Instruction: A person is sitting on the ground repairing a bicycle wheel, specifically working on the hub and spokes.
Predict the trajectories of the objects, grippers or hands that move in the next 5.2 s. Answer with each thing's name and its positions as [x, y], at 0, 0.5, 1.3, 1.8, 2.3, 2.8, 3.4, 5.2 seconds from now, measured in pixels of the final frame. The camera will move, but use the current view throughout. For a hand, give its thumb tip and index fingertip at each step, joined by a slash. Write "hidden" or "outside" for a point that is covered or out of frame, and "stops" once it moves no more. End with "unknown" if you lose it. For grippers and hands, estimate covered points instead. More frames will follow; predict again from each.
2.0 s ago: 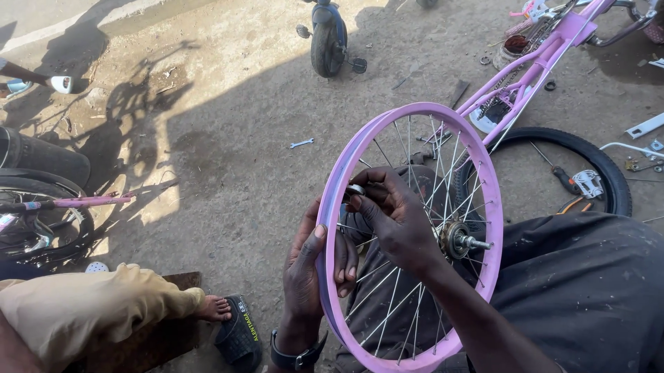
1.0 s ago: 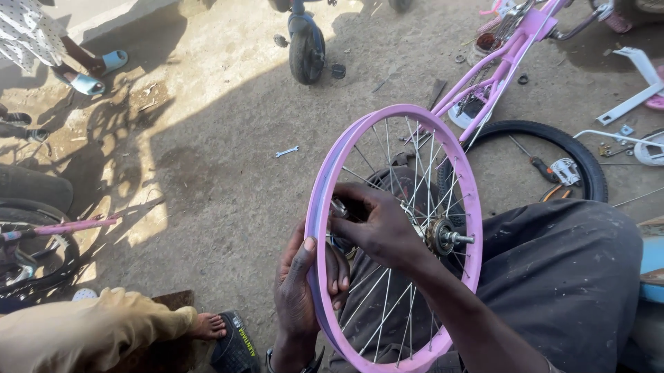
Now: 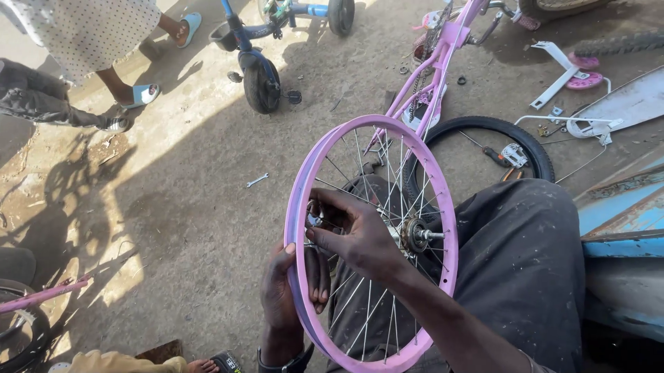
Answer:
pink spoked bicycle wheel: [371, 245] [374, 248] [371, 246] [363, 238] [376, 239] [415, 241] [431, 243] [432, 242]
small round metal spoke wrench: [313, 218] [319, 216] [314, 220] [303, 218] [376, 228] [398, 217] [428, 202] hidden
left hand: [291, 246]/[313, 225] [295, 247]/[316, 213] [289, 253]/[293, 216] [284, 251]/[290, 218] [353, 265]/[328, 217] [404, 283]/[377, 229] [444, 296]/[435, 242] [395, 316]/[390, 307]
right hand: [309, 236]/[304, 191] [325, 231]/[323, 209] [299, 239]/[296, 203] [315, 241]/[312, 228] [348, 231]/[342, 202] [414, 241]/[403, 212] [453, 225]/[441, 200] [409, 288]/[413, 253]

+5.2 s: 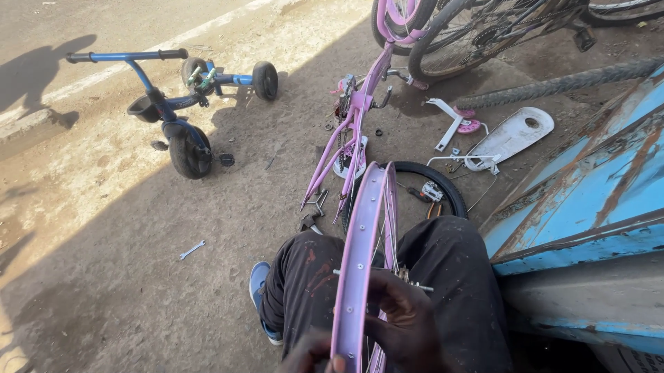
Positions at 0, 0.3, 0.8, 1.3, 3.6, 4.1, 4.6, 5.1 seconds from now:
pink spoked bicycle wheel: [366, 276] [316, 288] [299, 288] [292, 287] [401, 221] [406, 225] [427, 240] [424, 258]
small round metal spoke wrench: hidden [264, 296] [225, 316] [230, 246] hidden hidden hidden hidden
left hand: [345, 356]/[340, 348] [246, 252]/[241, 221] [220, 285]/[220, 249] [228, 294]/[222, 253] unknown
right hand: [351, 323]/[350, 289] [258, 321]/[256, 286] [227, 317]/[216, 308] [234, 249]/[231, 242] [386, 252]/[404, 220] unknown

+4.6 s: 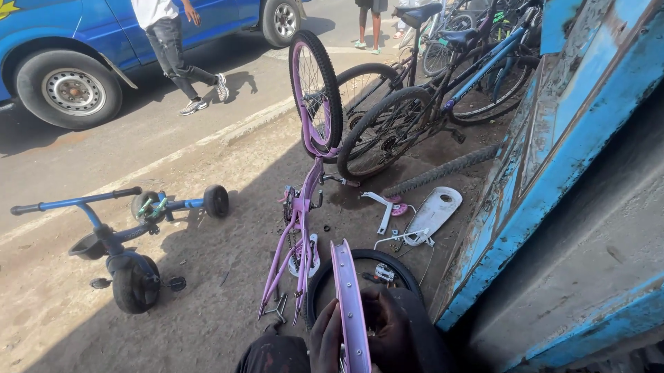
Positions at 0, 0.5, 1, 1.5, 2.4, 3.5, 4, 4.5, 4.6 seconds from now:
pink spoked bicycle wheel: [350, 316] [339, 331] [325, 337] [297, 328] [326, 330] [287, 339] [269, 347] [261, 349] [260, 348]
left hand: [357, 339]/[348, 311] outside/[330, 322] outside/[315, 328] outside/[285, 322] [348, 362]/[340, 325] outside/[250, 359] outside/[250, 354] outside/[236, 350] outside/[238, 346]
right hand: outside/[345, 339] [352, 339]/[333, 319] [332, 350]/[333, 330] [307, 354]/[309, 343] [362, 343]/[372, 315] outside/[251, 341] outside/[267, 364] outside outside

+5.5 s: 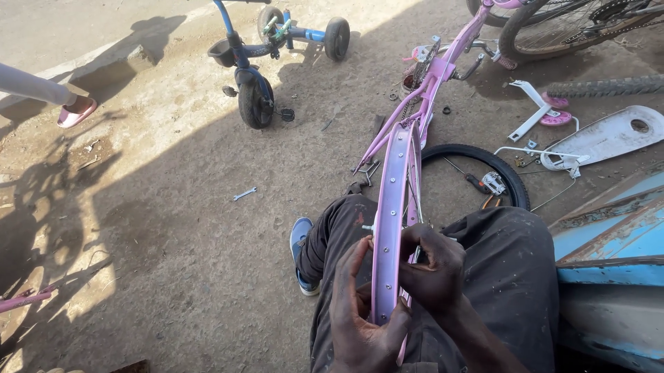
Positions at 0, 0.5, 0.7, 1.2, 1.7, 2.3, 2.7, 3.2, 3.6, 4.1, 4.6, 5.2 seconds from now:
pink spoked bicycle wheel: [396, 233] [416, 235] [421, 231] [401, 234] [383, 234] [373, 231] [389, 234] [429, 248] [468, 243] [468, 249] [395, 263] [385, 261]
small round metal spoke wrench: hidden hidden hidden hidden hidden [388, 214] [422, 208] [468, 205] [531, 179] [513, 233] [432, 199] [398, 190]
left hand: [404, 304]/[365, 242] [385, 322]/[388, 238] [392, 324]/[399, 242] [397, 321]/[371, 238] [398, 315]/[369, 231] [389, 305]/[369, 242] [403, 324]/[388, 262] [429, 348]/[424, 278] [446, 350]/[449, 289] [450, 355]/[458, 294] [374, 297]/[397, 240] [371, 274]/[377, 210]
right hand: [379, 257]/[395, 246] [388, 269]/[402, 245] [394, 268]/[411, 238] [385, 278]/[402, 274] [386, 281]/[386, 271] [388, 234]/[387, 219] [422, 215]/[413, 215] [455, 211]/[449, 212] [519, 177]/[504, 179] [509, 237]/[487, 240] [428, 208]/[421, 207] [401, 209]/[397, 188]

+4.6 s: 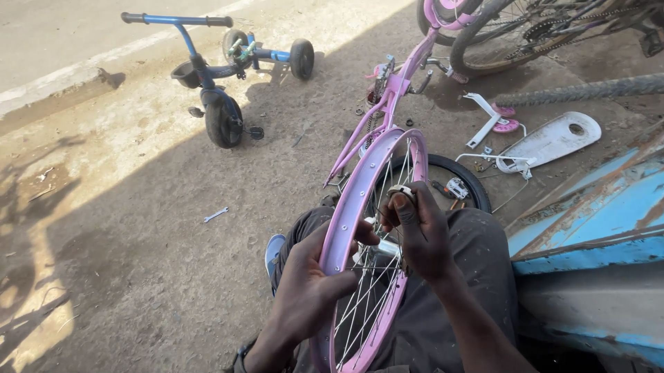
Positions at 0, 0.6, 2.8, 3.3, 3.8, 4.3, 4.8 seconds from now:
pink spoked bicycle wheel: [371, 251] [362, 252] [449, 236] [473, 235] [435, 245] [422, 254] [370, 249]
small round metal spoke wrench: [400, 193] [370, 187] hidden hidden [460, 244] [412, 229] [358, 212]
left hand: [354, 284]/[372, 230] [349, 264]/[352, 205] unknown
right hand: [398, 201]/[391, 201] [373, 205]/[369, 185] [460, 213]/[464, 194] [493, 216]/[496, 211] [463, 248]/[468, 245] [433, 238]/[427, 231] [361, 226]/[348, 201]

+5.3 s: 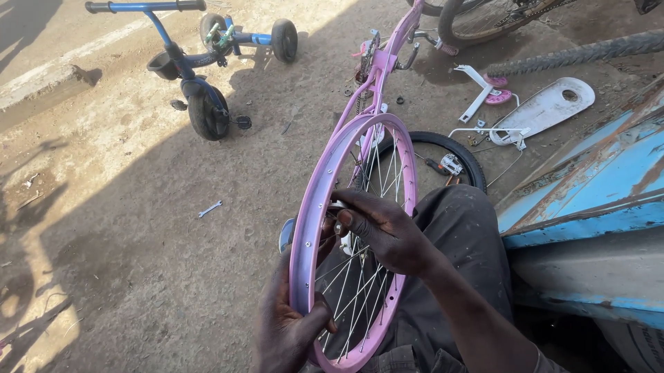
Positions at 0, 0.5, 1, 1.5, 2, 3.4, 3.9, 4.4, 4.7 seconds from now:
pink spoked bicycle wheel: [354, 243] [364, 236] [400, 244] [398, 243] [429, 250] [442, 259] [449, 252] [432, 243] [433, 244]
small round metal spoke wrench: [336, 207] [369, 225] [383, 234] [397, 242] [410, 251] [441, 261] hidden hidden hidden
left hand: [330, 313]/[295, 237] [362, 337]/[352, 252] [407, 345]/[382, 252] [410, 342]/[395, 255] [429, 315]/[424, 271] [457, 322]/[457, 281] [449, 337]/[439, 266] [433, 331]/[424, 257] [431, 316]/[425, 283]
right hand: [344, 222]/[326, 193] [364, 251]/[357, 207] [413, 268]/[403, 212] [421, 263]/[413, 253] [411, 254]/[419, 227] [441, 243]/[457, 225] [454, 264]/[466, 227] [460, 263]/[454, 255] [458, 281]/[456, 275]

